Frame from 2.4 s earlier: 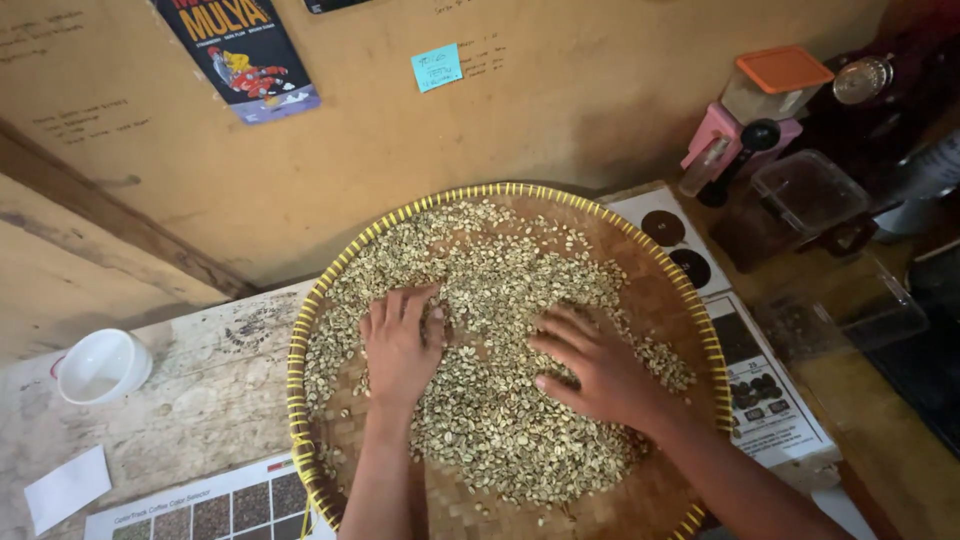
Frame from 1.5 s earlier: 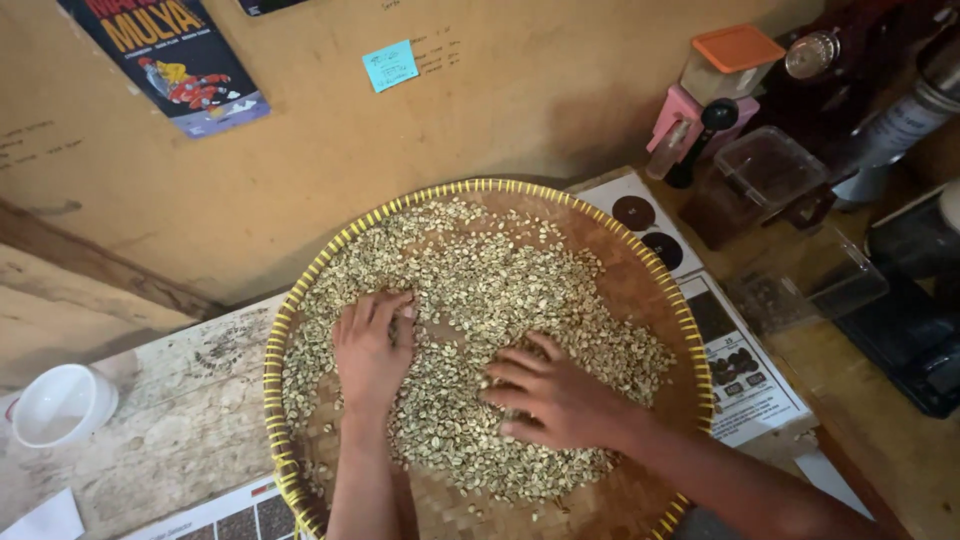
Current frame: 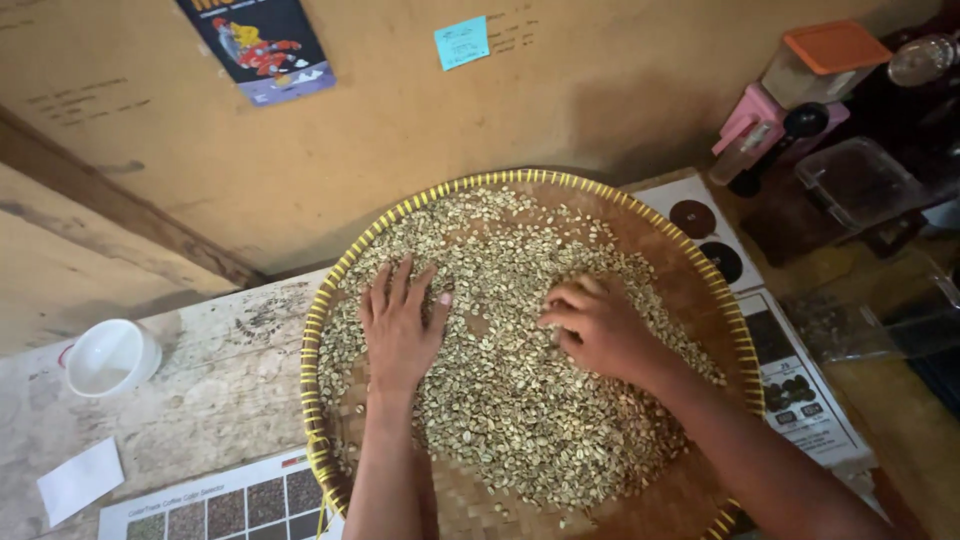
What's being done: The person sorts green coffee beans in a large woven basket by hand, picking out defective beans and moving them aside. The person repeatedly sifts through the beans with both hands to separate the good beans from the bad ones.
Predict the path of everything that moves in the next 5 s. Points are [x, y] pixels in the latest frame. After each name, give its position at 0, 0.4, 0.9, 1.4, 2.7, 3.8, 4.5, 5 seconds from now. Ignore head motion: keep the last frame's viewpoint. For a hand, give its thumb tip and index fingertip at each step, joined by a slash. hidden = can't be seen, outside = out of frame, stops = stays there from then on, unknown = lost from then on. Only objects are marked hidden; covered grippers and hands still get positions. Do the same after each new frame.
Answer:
left hand: [451, 297]/[434, 271] [451, 297]/[437, 273] [468, 309]/[462, 292] [480, 311]/[486, 297] [452, 298]/[455, 272] stops
right hand: [558, 330]/[545, 325] [559, 324]/[559, 320] [547, 340]/[546, 338] [558, 310]/[552, 285] [541, 424]/[520, 390] [562, 456]/[548, 442] [553, 424]/[549, 423] [538, 442]/[528, 440]

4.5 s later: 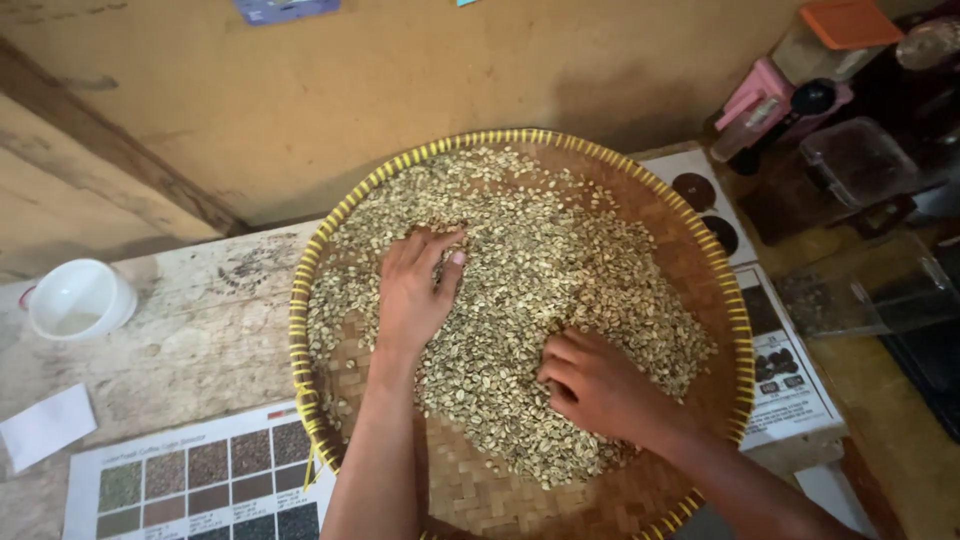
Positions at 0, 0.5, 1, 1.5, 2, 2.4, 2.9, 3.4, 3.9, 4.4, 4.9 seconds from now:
right hand: [553, 387]/[548, 386] [539, 403]/[528, 401] [532, 389]/[519, 375] [536, 388]/[541, 393] [532, 390]/[524, 386] [539, 378]/[538, 380] [568, 405]/[564, 426] [568, 382]/[560, 405] [552, 400]/[537, 399] stops

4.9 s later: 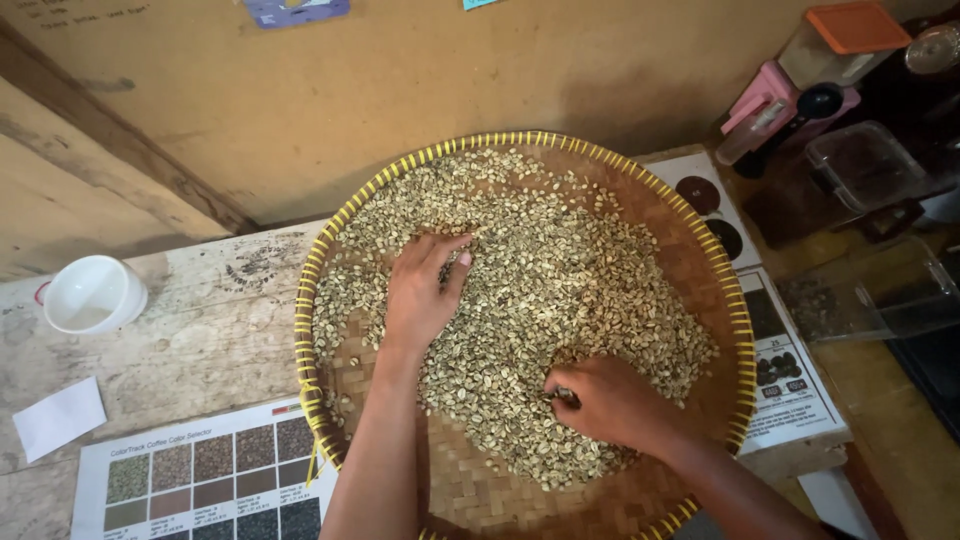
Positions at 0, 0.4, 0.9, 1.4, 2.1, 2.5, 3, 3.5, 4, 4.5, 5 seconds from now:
pile of green coffee beans: [509, 310] [509, 310] [509, 311] [508, 311] [512, 313] [513, 312] [512, 316] [526, 317] [525, 317] [508, 309] [526, 296]
left hand: [466, 254]/[470, 234] [467, 255]/[469, 234] [465, 255]/[468, 233] [540, 305]/[539, 273] [520, 283]/[524, 252] [513, 311]/[520, 295] [461, 261]/[448, 235] [471, 266]/[464, 239] [439, 251]/[441, 229] [421, 241]/[418, 215] [411, 240]/[408, 213]
right hand: [558, 402]/[547, 397] [564, 384]/[558, 391] [585, 408]/[572, 404] [572, 372]/[571, 372] [602, 311]/[590, 294] [610, 299]/[600, 289] [633, 293]/[627, 284] [903, 243]/[870, 242] [577, 422]/[567, 385] [564, 337]/[544, 311] [420, 421]/[414, 396]

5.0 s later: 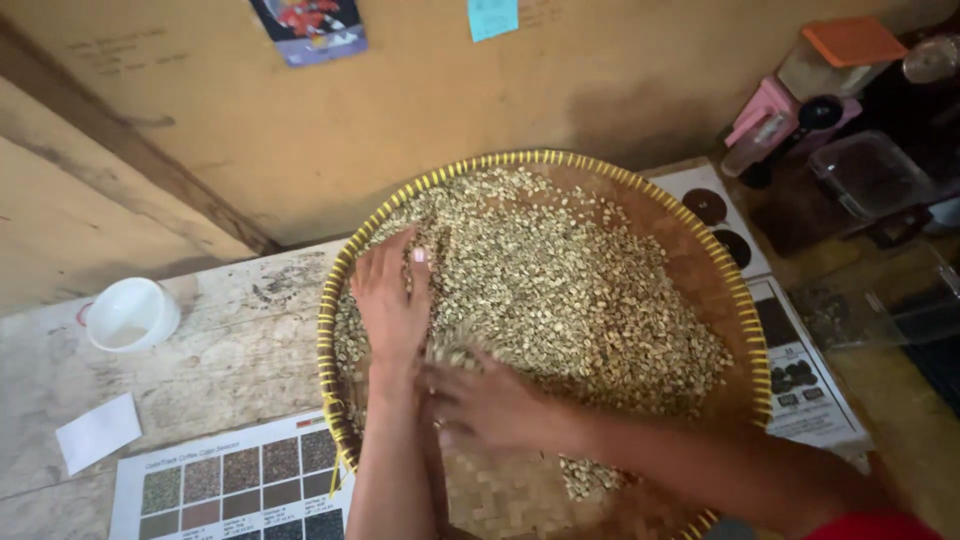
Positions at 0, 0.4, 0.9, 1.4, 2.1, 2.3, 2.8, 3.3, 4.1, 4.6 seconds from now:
left hand: [420, 255]/[417, 230] [433, 257]/[428, 235] [597, 340]/[593, 311] [472, 274]/[432, 249] [572, 327]/[582, 305] [422, 307]/[410, 279] [428, 304]/[419, 282] [425, 307]/[419, 290] stops
right hand: [432, 430]/[426, 407] [518, 369]/[508, 332] [609, 318]/[603, 281] [609, 320]/[604, 285] [613, 319]/[606, 286] [613, 321]/[606, 288] [499, 350]/[486, 345] [450, 320]/[447, 317] [464, 322]/[465, 311] [465, 315]/[461, 305]

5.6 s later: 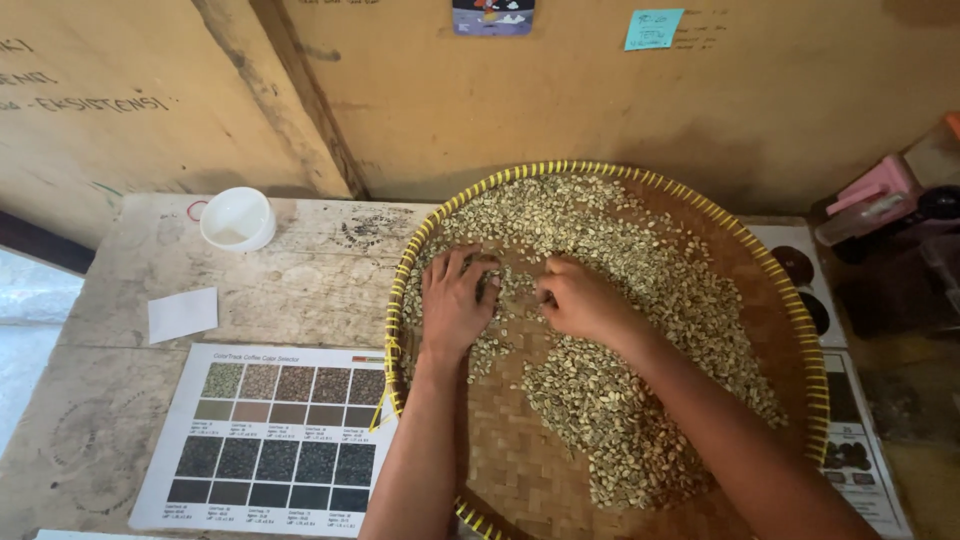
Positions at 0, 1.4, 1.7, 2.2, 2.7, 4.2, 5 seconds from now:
left hand: [494, 284]/[494, 269] [509, 288]/[514, 275] [509, 284]/[512, 270] [490, 270]/[493, 253] [467, 258]/[466, 246] [595, 347]/[599, 322] [595, 346]/[602, 321]
right hand: [551, 313]/[553, 308] outside [781, 390]/[779, 370] [609, 390]/[582, 359] [450, 410]/[449, 366] [614, 366]/[619, 366] [614, 368]/[613, 369]

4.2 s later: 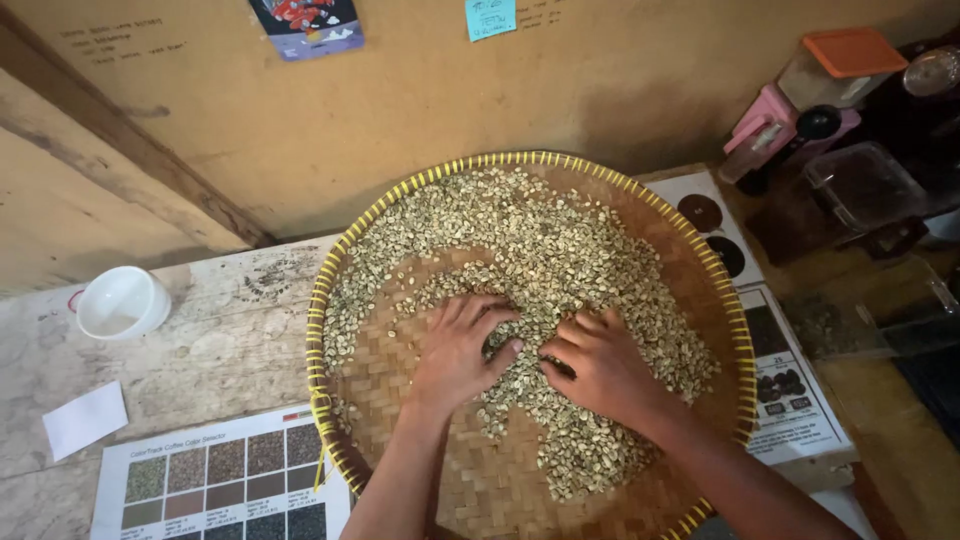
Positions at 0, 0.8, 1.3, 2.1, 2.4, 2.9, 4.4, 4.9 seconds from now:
left hand: [519, 344]/[517, 317] [520, 342]/[520, 317] [519, 338]/[513, 316] [513, 348]/[509, 316] [494, 330]/[497, 311] [567, 362]/[578, 324] [488, 307]/[487, 285] [492, 306]/[485, 282]
right hand: [543, 357]/[548, 355] [540, 361]/[540, 362] [567, 374]/[563, 381] [922, 316]/[910, 294] [649, 360]/[647, 317] [559, 347]/[549, 338] [511, 432]/[510, 418] [530, 425]/[515, 419]

